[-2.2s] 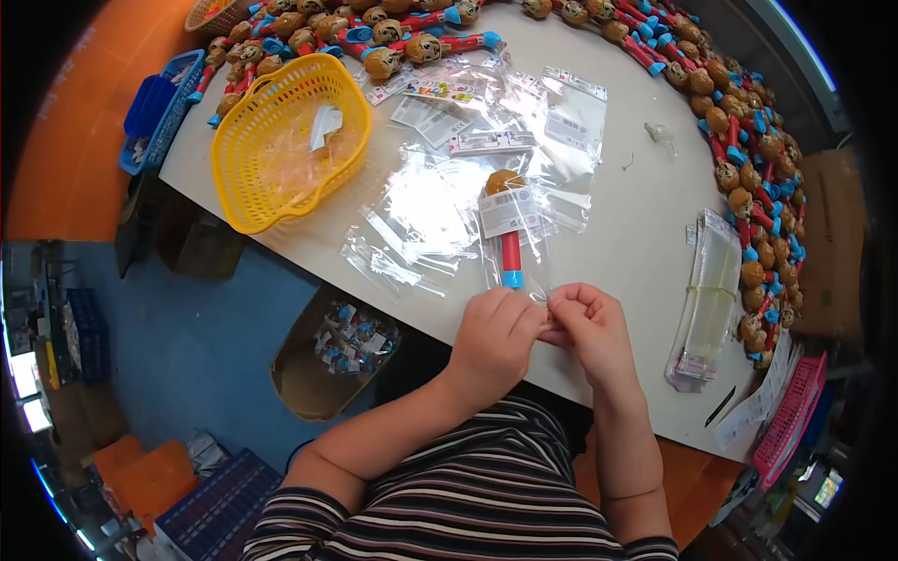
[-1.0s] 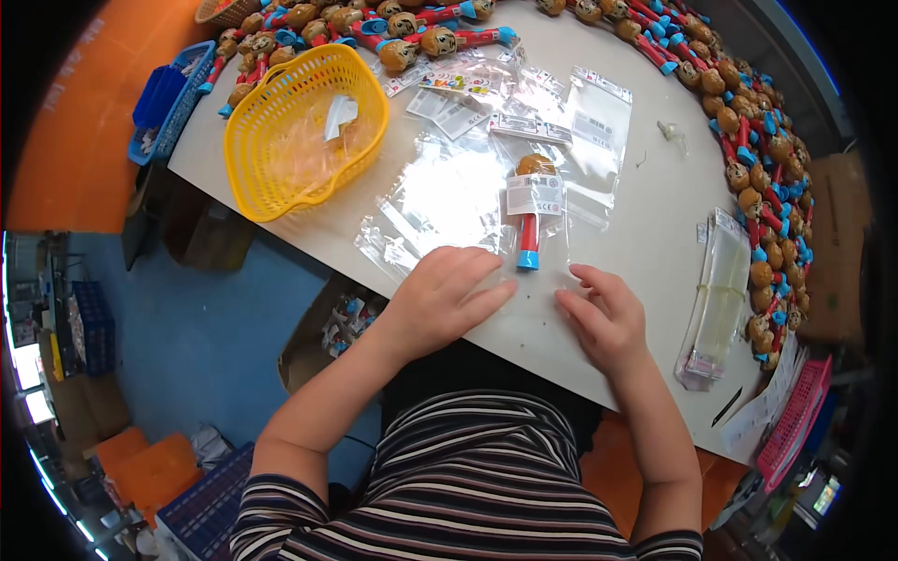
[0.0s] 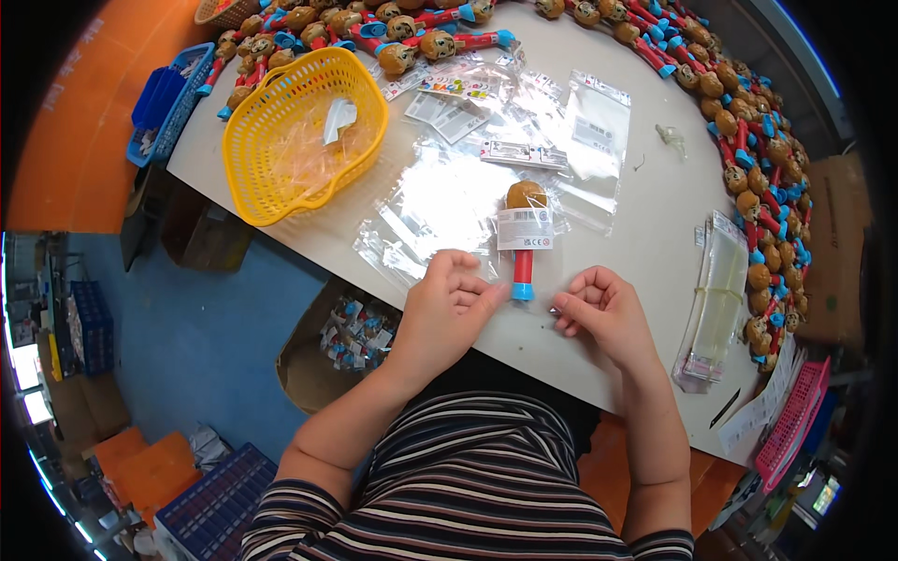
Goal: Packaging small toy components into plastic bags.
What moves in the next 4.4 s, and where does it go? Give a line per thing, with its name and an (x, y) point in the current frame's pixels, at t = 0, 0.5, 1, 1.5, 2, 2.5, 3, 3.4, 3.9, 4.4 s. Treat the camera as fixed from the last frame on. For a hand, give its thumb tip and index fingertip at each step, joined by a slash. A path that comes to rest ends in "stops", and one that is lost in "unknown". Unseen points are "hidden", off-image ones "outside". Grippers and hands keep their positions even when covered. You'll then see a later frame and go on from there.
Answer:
bagged toy with brown head and red handle: (525, 236) (631, 254) (677, 158) stops
clear plastic bag with label: hidden hidden (495, 184) (537, 199) (542, 240) (520, 222) (518, 209) (519, 204) (510, 244) (510, 212)
toy with brown head and red handle: hidden hidden hidden hidden hidden (749, 196) (760, 221) (762, 226) (623, 319) (621, 353)
left hand: (501, 301)/(485, 283) (537, 293)/(530, 246) (486, 259)/(482, 233) (515, 267)/(513, 250) (519, 264)/(489, 206) (572, 314)/(578, 276) (541, 282)/(549, 275) (551, 277)/(555, 272) (578, 289)/(580, 281) (569, 282)/(570, 272)
right hand: (561, 293)/(564, 291) (670, 290)/(667, 285) (694, 205)/(702, 199) (542, 256)/(519, 270) (561, 317)/(541, 319) (589, 283)/(580, 297) (734, 224)/(744, 220) (739, 241)/(737, 227) (619, 314)/(584, 327) (616, 359)/(600, 373)

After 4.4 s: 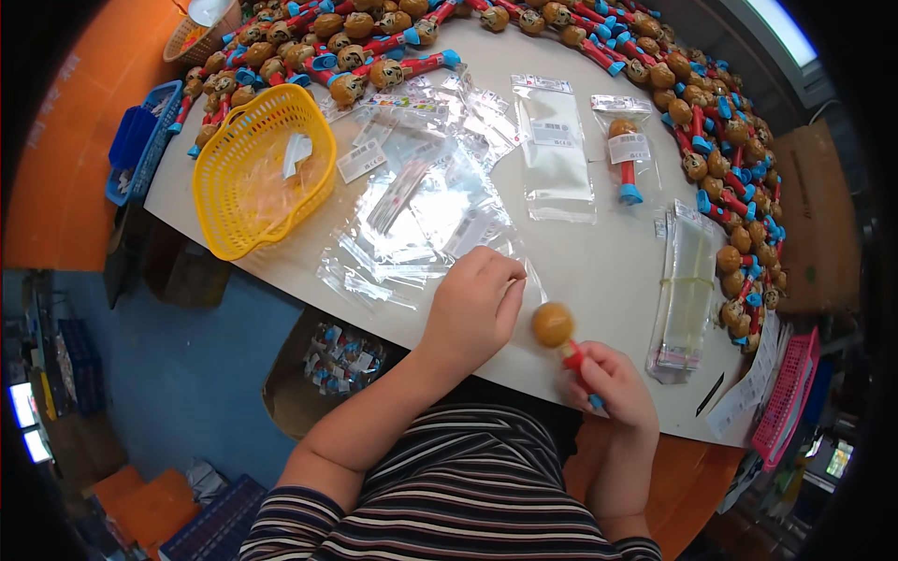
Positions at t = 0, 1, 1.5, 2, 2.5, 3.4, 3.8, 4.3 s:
clear plastic bag with label: (457, 227) (541, 218) (523, 230) (486, 245) (503, 248) (523, 246) (513, 229) (512, 233)
toy with brown head and red handle: (568, 352) (569, 323) (556, 319) (544, 316) (537, 298) (522, 276) (511, 257) (507, 235)
left hand: (521, 288)/(521, 279) (547, 313)/(553, 300) (542, 313)/(549, 303) (552, 320)/(560, 311) (542, 340)/(547, 326) (540, 349)/(550, 329) (512, 326)/(511, 293) (508, 323)/(518, 306)
right hand: (580, 359)/(566, 373) (570, 330)/(571, 328) (561, 351)/(565, 324) (552, 361)/(564, 349) (555, 351)/(564, 329) (548, 333)/(579, 297) (523, 319)/(557, 273) (520, 293)/(547, 257)

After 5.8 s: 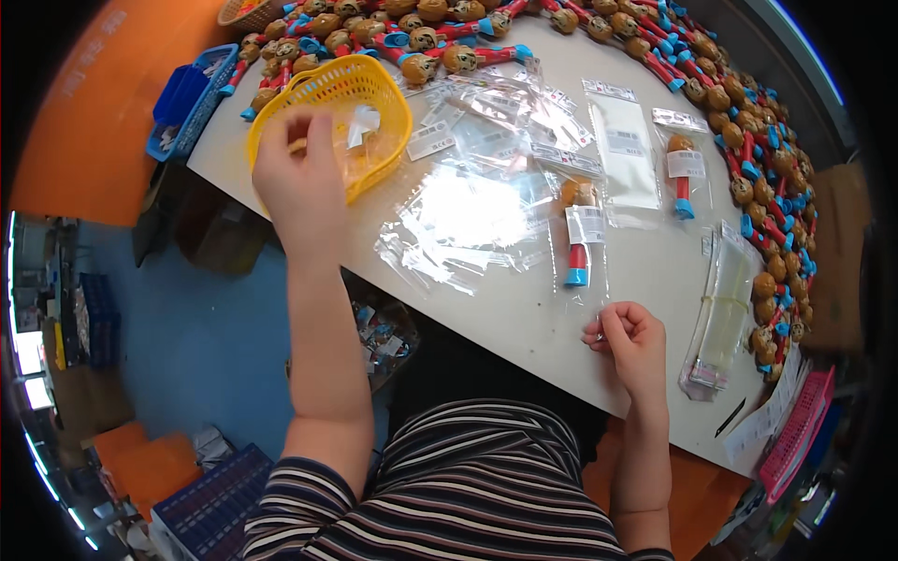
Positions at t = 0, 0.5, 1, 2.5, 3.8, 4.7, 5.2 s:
clear plastic bag with label: (578, 231) (576, 225) (570, 233) (728, 185) stops
toy with brown head and red handle: (578, 234) (575, 227) (570, 240) (725, 191) stops
clear plastic bag with label: hidden hidden hidden (499, 160) (505, 184) (511, 195) (506, 193)
left hand: (329, 132)/(327, 131) (486, 277)/(510, 258) (522, 317)/(524, 305) (486, 211)/(482, 197) (514, 254)/(519, 244) (555, 255)/(550, 248) (559, 259)/(563, 250)
right hand: (605, 308)/(596, 316) (616, 321)/(622, 301) (596, 320)/(599, 313) (744, 220)/(743, 221) (722, 224)/(724, 217) (617, 316)/(611, 301) (606, 299)/(584, 298)

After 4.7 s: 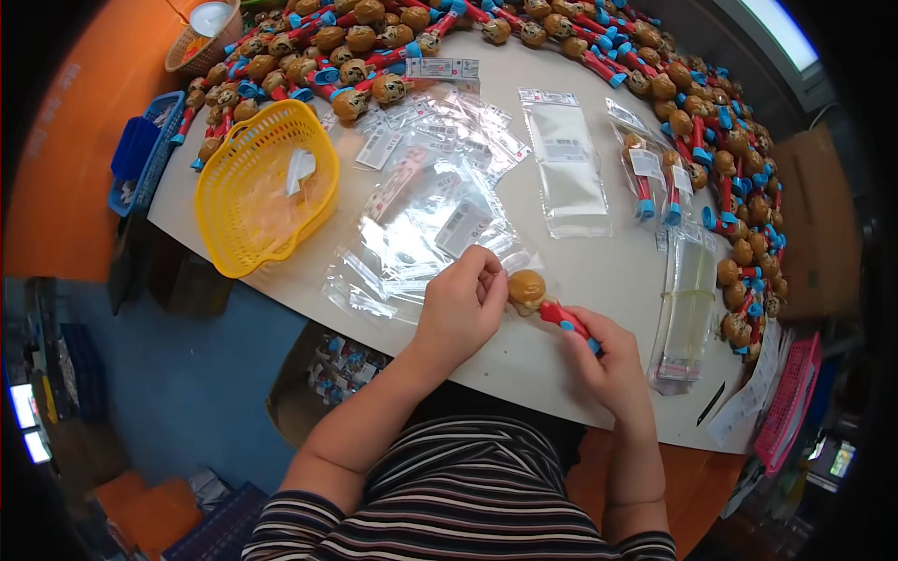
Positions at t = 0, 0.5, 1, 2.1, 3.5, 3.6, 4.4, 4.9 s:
clear plastic bag with label: (452, 224) (445, 225) (490, 213) (477, 239) (465, 240) (470, 239) (479, 235) (484, 241)
toy with brown head and red handle: (553, 311) (542, 299) (551, 293) (481, 257) (466, 244) (471, 243) (478, 242) (480, 246)
left hand: (503, 277)/(497, 272) (505, 282)/(508, 273) (525, 294)/(535, 282) (503, 316)/(507, 305) (491, 343)/(486, 340) (485, 345)/(479, 343) (450, 319)/(471, 297) (458, 334)/(463, 323)
right hand: (572, 330)/(566, 315) (560, 314)/(538, 315) (552, 321)/(557, 304) (526, 312)/(549, 284) (540, 301)/(531, 311) (544, 298)/(535, 309) (550, 314)/(551, 300) (539, 322)/(540, 315)

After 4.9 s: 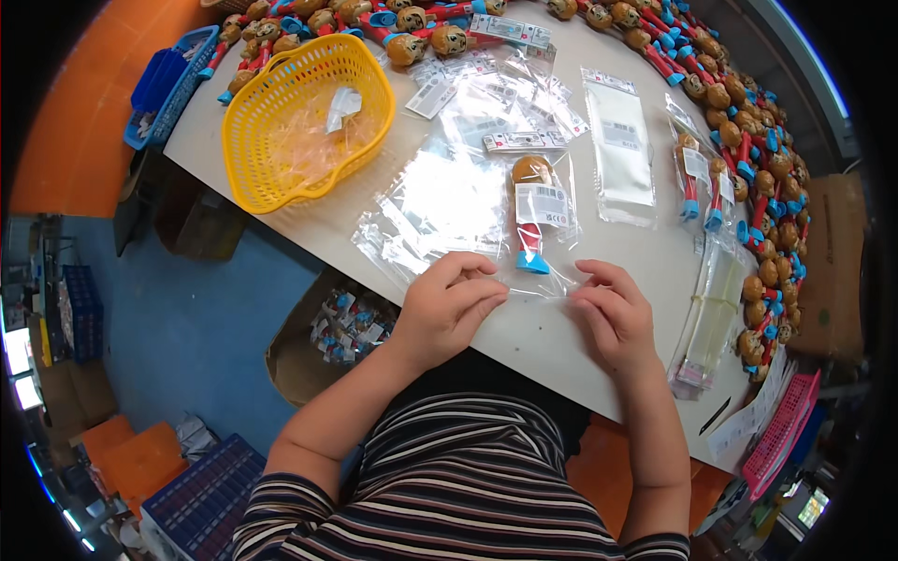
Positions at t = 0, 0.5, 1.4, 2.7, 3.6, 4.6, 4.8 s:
clear plastic bag with label: (536, 210) (533, 221) (544, 256) (552, 286) (607, 229) (719, 139) (719, 139)
toy with brown head and red handle: (532, 215) (529, 228) (544, 259) (553, 295) (619, 243) (720, 146) (720, 146)
left hand: (494, 303)/(502, 293) (499, 289)/(496, 289) (548, 243)/(484, 191) (538, 244)/(548, 226) (507, 202)/(548, 197) (514, 202)/(513, 175) (493, 203)/(491, 190)
right hand: (576, 304)/(578, 296) (572, 287)/(571, 303) (585, 315)/(577, 288) (582, 328)/(561, 315) (640, 276)/(635, 262) (544, 238)/(526, 252) (553, 238)/(530, 253)

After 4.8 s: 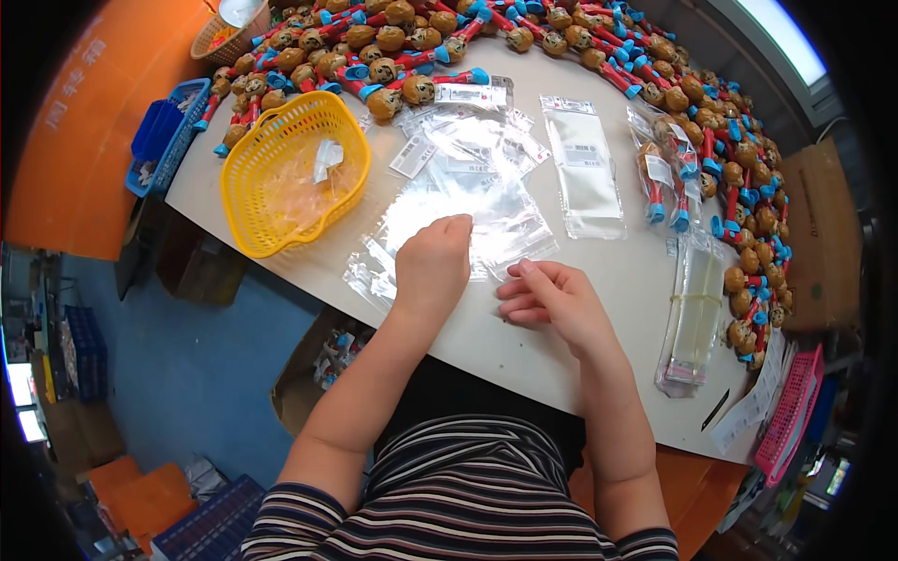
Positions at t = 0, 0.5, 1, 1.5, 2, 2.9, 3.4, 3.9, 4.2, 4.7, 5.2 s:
clear plastic bag with label: (474, 189) (497, 210) (501, 199) (504, 214) (504, 235) (496, 230) (473, 266) (531, 223) (540, 239) (535, 247) (540, 255)
toy with brown head and red handle: hidden hidden hidden (753, 283) (750, 282) (596, 320) (582, 305) (584, 309) (585, 314) (573, 308) (555, 281)
left hand: (469, 234)/(466, 223) (515, 278)/(515, 271) (520, 276)/(520, 253) (515, 273)/(517, 254) (509, 293)/(514, 284) (533, 283)/(533, 275) (555, 292)/(556, 286) (557, 297)/(558, 289) (575, 315)/(581, 304) (564, 329)/(569, 316) (576, 342)/(581, 328)
right hand: (525, 260)/(508, 277) (569, 247)/(561, 260) (557, 259)/(539, 267) (543, 259)/(540, 277) (746, 292)/(753, 278) (601, 348)/(605, 330) (591, 328)/(570, 324) (586, 332)/(578, 324) (570, 335)/(581, 317) (558, 358)/(577, 324) (582, 339)/(598, 336)

